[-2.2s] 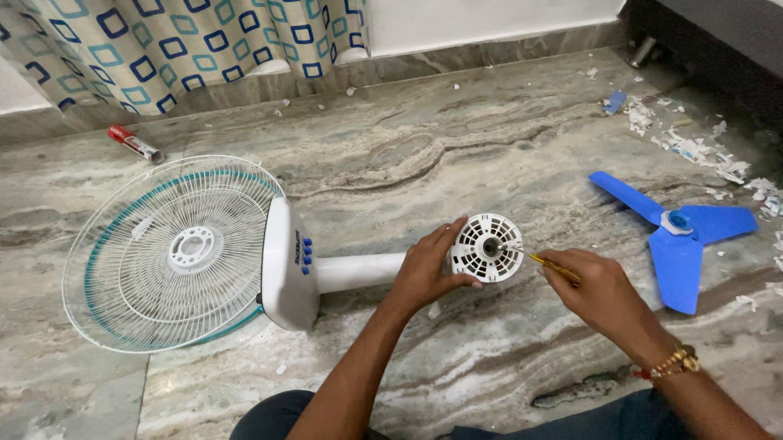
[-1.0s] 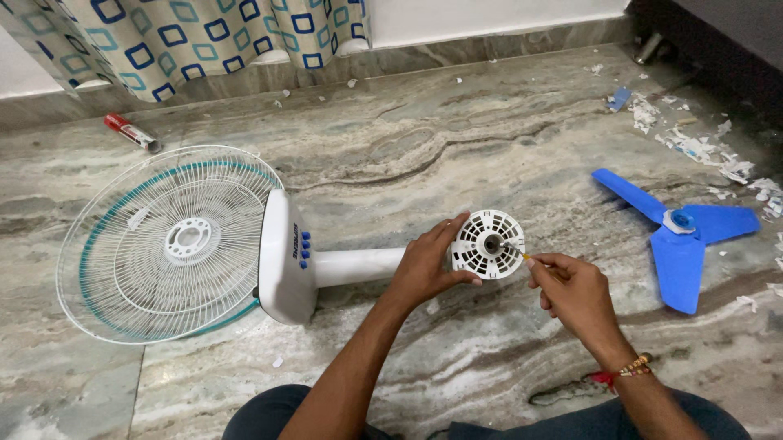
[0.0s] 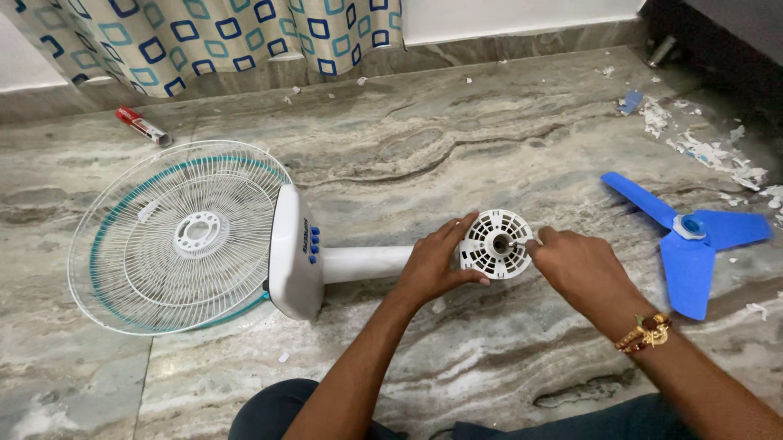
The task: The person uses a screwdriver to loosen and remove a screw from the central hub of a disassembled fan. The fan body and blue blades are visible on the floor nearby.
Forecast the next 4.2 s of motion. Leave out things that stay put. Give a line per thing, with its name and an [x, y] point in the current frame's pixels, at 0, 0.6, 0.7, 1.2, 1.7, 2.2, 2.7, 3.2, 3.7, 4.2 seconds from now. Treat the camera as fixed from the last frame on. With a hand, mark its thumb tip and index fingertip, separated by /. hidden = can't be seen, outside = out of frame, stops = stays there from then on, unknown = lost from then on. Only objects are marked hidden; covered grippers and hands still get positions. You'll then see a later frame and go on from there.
yellow-handled screwdriver: [533, 246] [536, 255] [540, 258] [548, 261] [539, 261] [540, 253] [532, 244] [540, 252] stops
right hand: [549, 258]/[537, 247] [549, 272]/[536, 254] [545, 274]/[538, 255] [550, 267]/[554, 258] [538, 262]/[541, 265] [537, 256]/[540, 251] [559, 259]/[539, 242] [552, 268]/[544, 252] [542, 262]/[547, 256] [538, 260]/[540, 266]

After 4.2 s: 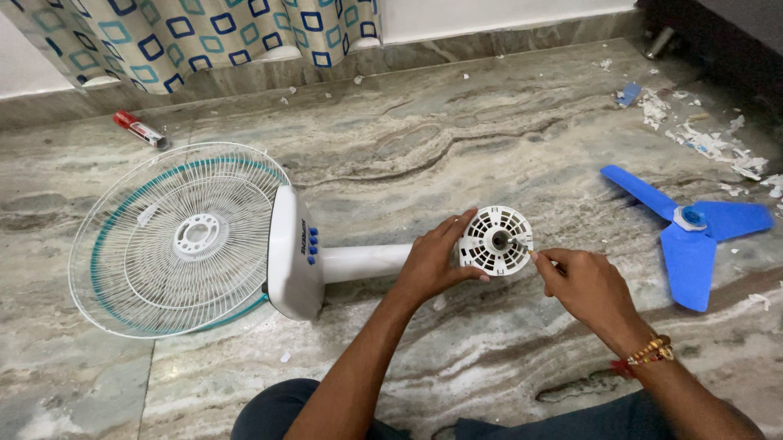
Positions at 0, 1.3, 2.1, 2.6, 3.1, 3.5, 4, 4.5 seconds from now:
yellow-handled screwdriver: [537, 255] [540, 239] [539, 249] [539, 245] [535, 239] [543, 242] [540, 248] [538, 246]
right hand: [536, 258]/[538, 264] [565, 252]/[547, 236] [538, 254]/[544, 255] [539, 255]/[541, 249] [557, 254]/[542, 235] [549, 253]/[553, 245] [539, 254]/[546, 259] [539, 251]/[544, 251]

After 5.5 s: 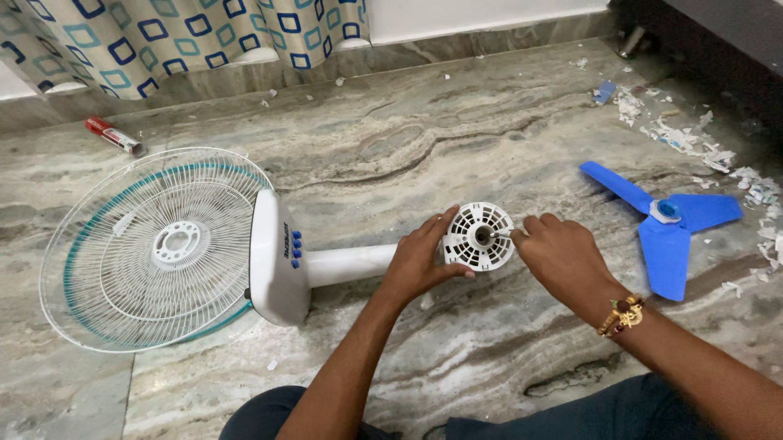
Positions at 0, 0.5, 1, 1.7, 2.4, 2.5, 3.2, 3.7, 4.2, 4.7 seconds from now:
yellow-handled screwdriver: [513, 237] [513, 237] [522, 246] [518, 247] [499, 235] [498, 236] [551, 227] [557, 254] [552, 282] [543, 296]
right hand: [530, 247]/[522, 236] [537, 253]/[526, 235] [519, 250]/[525, 254] [516, 252]/[524, 260] [531, 248]/[535, 241] [534, 254]/[539, 245] [556, 241]/[556, 224] [554, 262]/[560, 258] [540, 280]/[553, 279] [532, 292]/[549, 290]

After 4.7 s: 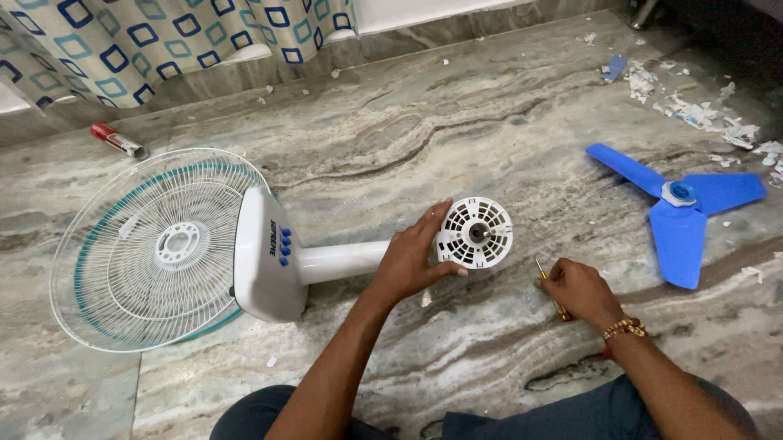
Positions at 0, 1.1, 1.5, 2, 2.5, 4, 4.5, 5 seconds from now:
small metal screw: [491, 233] [489, 231] [491, 234] [491, 235] [491, 234] [493, 236] [518, 228] [595, 217]
right hand: [537, 284]/[556, 281] [497, 234]/[498, 223] [499, 237]/[499, 226] [499, 238]/[498, 227] [497, 238]/[499, 227] [494, 238]/[502, 225] [531, 217]/[528, 215] [614, 213]/[607, 205]

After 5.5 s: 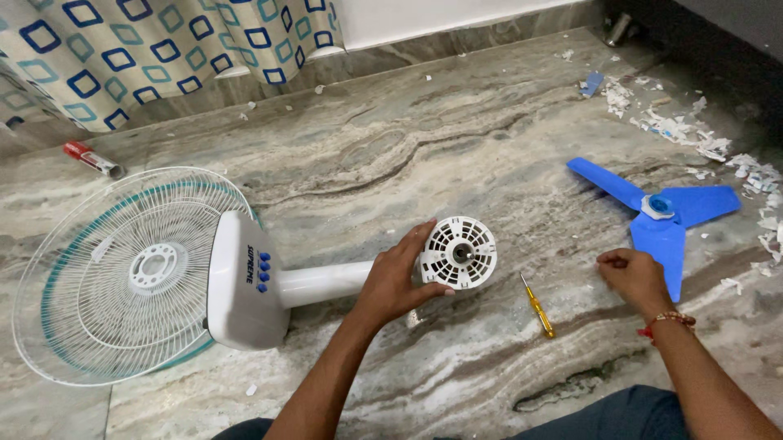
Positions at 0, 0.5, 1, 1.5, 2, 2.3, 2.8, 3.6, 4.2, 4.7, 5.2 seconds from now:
yellow-handled screwdriver: [537, 306] [537, 306] [537, 306] [537, 306] [537, 306] [537, 306] [537, 306] [538, 308] [548, 279] [547, 270] [488, 287]
right hand: [600, 267]/[600, 261] [590, 269]/[594, 264] [591, 268]/[594, 263] [590, 267]/[594, 265] [603, 251]/[607, 256] [579, 258]/[585, 256] [529, 284]/[532, 279] [525, 302]/[543, 291] [543, 275]/[554, 268] [551, 262]/[554, 255] [506, 292]/[500, 269]

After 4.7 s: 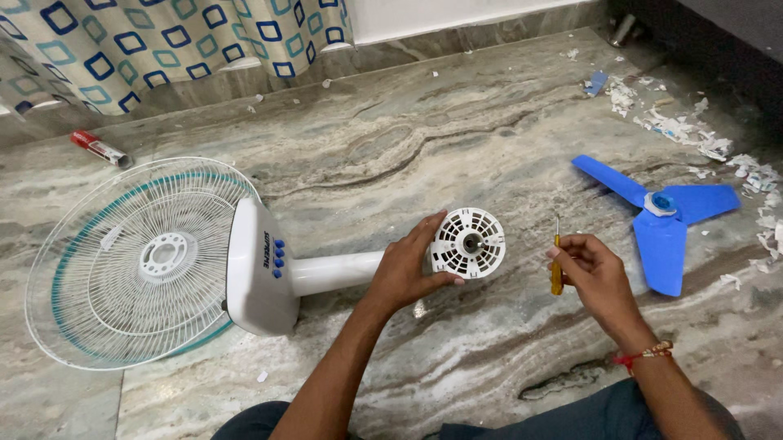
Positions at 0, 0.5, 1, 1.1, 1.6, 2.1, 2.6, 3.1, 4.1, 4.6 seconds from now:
yellow-handled screwdriver: [557, 257] [505, 266] [484, 263] [482, 264] [467, 253] [462, 257] [460, 260] [454, 254] [438, 245] [454, 264]
right hand: [556, 253]/[558, 247] [514, 279]/[508, 257] [494, 272]/[499, 256] [493, 271]/[496, 255] [486, 260]/[483, 244] [480, 266]/[477, 249] [481, 268]/[479, 251] [477, 264]/[475, 251] [488, 248]/[473, 237] [474, 262]/[482, 254]

